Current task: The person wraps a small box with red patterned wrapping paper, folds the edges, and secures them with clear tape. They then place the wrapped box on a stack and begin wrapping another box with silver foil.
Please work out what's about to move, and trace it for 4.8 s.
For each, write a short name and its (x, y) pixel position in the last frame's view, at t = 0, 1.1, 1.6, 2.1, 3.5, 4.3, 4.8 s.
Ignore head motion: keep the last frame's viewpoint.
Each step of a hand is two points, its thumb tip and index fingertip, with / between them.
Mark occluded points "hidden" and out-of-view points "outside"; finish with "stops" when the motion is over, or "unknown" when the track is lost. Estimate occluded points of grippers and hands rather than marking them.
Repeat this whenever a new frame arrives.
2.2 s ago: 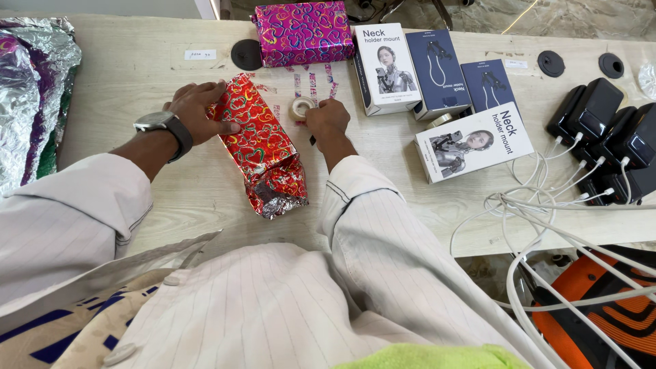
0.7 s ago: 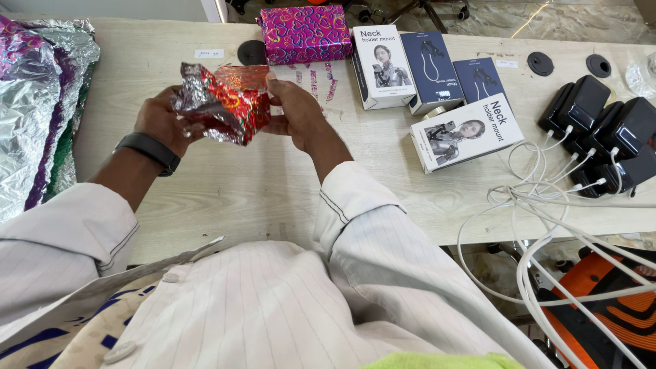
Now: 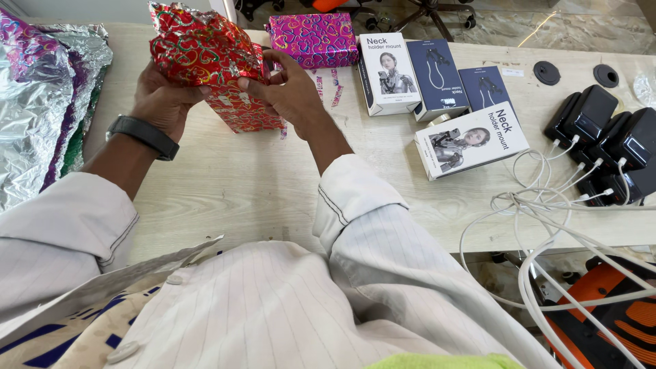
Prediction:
box wrapped in red patterned paper: (226, 82) (237, 82) (247, 90) (245, 91) (236, 121) (242, 129) (237, 136)
left hand: (210, 93)/(197, 49) (201, 50)/(196, 36) (215, 46)/(208, 35) (211, 44)/(198, 37) (205, 83)/(212, 76) (230, 103)/(225, 97) (225, 93)/(219, 98)
right hand: (239, 83)/(260, 57) (252, 67)/(259, 42) (249, 70)/(249, 51) (248, 62)/(250, 38) (244, 95)/(251, 93) (247, 89)/(251, 96) (240, 118)/(239, 83)

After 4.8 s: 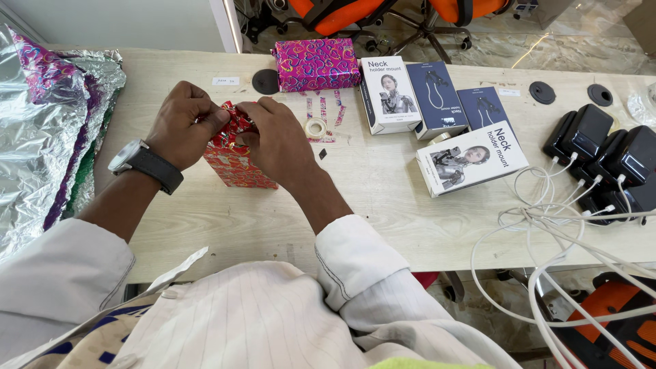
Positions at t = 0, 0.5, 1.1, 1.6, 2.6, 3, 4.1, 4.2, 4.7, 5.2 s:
left hand: (225, 115)/(219, 119) (226, 129)/(224, 116) (227, 138)/(221, 119) (218, 113)/(222, 110) (205, 120)/(204, 115) (195, 111)/(201, 123) (210, 105)/(205, 116) (208, 105)/(206, 117) (237, 123)/(227, 113) (213, 106)/(224, 103)
right hand: (239, 139)/(239, 106) (239, 136)/(246, 119) (241, 132)/(241, 116) (236, 115)/(250, 110) (261, 97)/(257, 105) (258, 101)/(257, 103) (237, 115)/(254, 119) (238, 114)/(255, 121) (238, 110)/(256, 116) (239, 116)/(257, 115)

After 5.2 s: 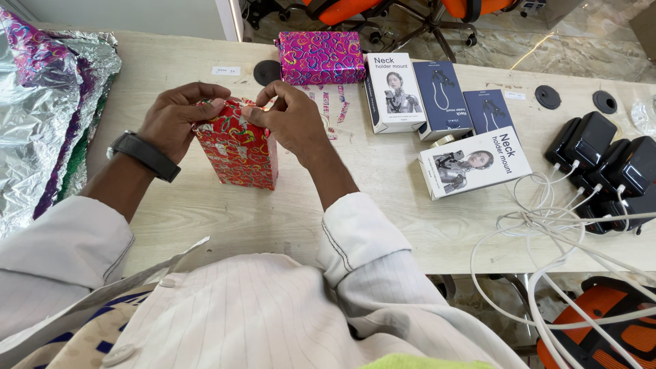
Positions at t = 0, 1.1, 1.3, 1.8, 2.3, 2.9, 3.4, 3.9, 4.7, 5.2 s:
left hand: (216, 100)/(226, 97) (207, 102)/(196, 99) (214, 107)/(203, 104) (206, 103)/(202, 103) (204, 108)/(209, 110) (215, 106)/(208, 110) (220, 112)/(209, 122) (212, 111)/(220, 100) (212, 101)/(219, 98) (224, 106)/(228, 102)
right hand: (243, 112)/(260, 111) (247, 113)/(262, 117) (245, 115)/(262, 120) (244, 115)/(260, 119) (248, 115)/(258, 117) (262, 115)/(252, 110) (258, 116)/(259, 116) (254, 116)/(261, 116) (248, 103)/(266, 107) (249, 105)/(264, 105)

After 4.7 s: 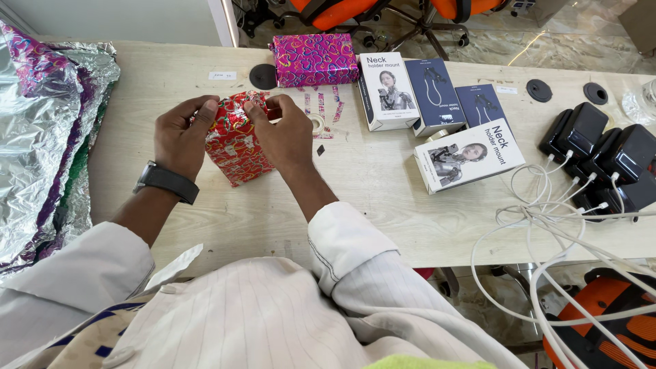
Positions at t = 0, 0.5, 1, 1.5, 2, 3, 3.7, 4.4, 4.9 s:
left hand: (211, 104)/(218, 101) (223, 107)/(227, 104) (226, 111)/(230, 108) (221, 104)/(227, 102) (224, 118)/(232, 106) (214, 104)/(214, 98) (210, 123)/(212, 81) (229, 125)/(222, 106) (224, 130)/(223, 121)
right hand: (247, 104)/(264, 108) (248, 106)/(263, 106) (249, 107)/(263, 108) (246, 108)/(263, 87) (250, 110)/(261, 95) (250, 103)/(268, 128) (224, 113)/(234, 110) (235, 109)/(258, 97) (235, 117)/(234, 103)

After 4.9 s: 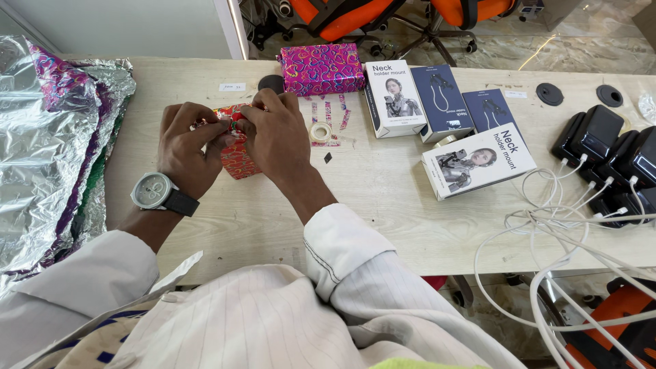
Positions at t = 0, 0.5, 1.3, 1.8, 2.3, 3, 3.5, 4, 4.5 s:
box wrapped in red patterned paper: (237, 146) (238, 138) (240, 137) (238, 138) (247, 138) stops
right hand: (241, 124)/(240, 110) (254, 132)/(249, 120) (260, 133)/(255, 123) (260, 140)/(244, 117) (273, 142)/(261, 130) (331, 182)/(331, 173) (334, 172)/(337, 160) (319, 170)/(323, 158) (313, 151)/(316, 134)

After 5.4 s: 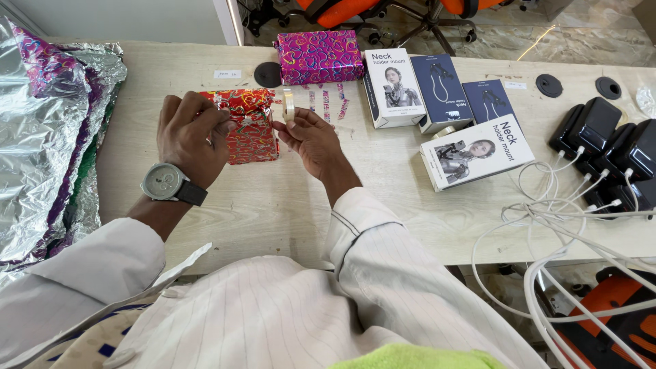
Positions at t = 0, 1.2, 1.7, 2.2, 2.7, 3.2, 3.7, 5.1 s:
box wrapped in red patterned paper: (246, 126) (239, 133) (236, 132) (233, 135) (233, 138) (234, 138) (236, 126) (240, 123)
roll of clear tape: (289, 107) (251, 113) (245, 103) (235, 107) (235, 109) (235, 110) (240, 126) (251, 147)
left hand: (229, 121)/(227, 121) (228, 123)/(227, 117) (225, 119)/(224, 116) (224, 124)/(223, 126) (231, 123)/(216, 106) (230, 127)/(225, 114) (226, 123)/(230, 108) (233, 122)/(236, 111)
right hand: (290, 123)/(289, 113) (258, 115)/(260, 102) (238, 117)/(242, 109) (214, 118)/(234, 120) (212, 115)/(241, 132) (212, 116)/(243, 142) (218, 131)/(248, 152) (237, 125)/(250, 153)

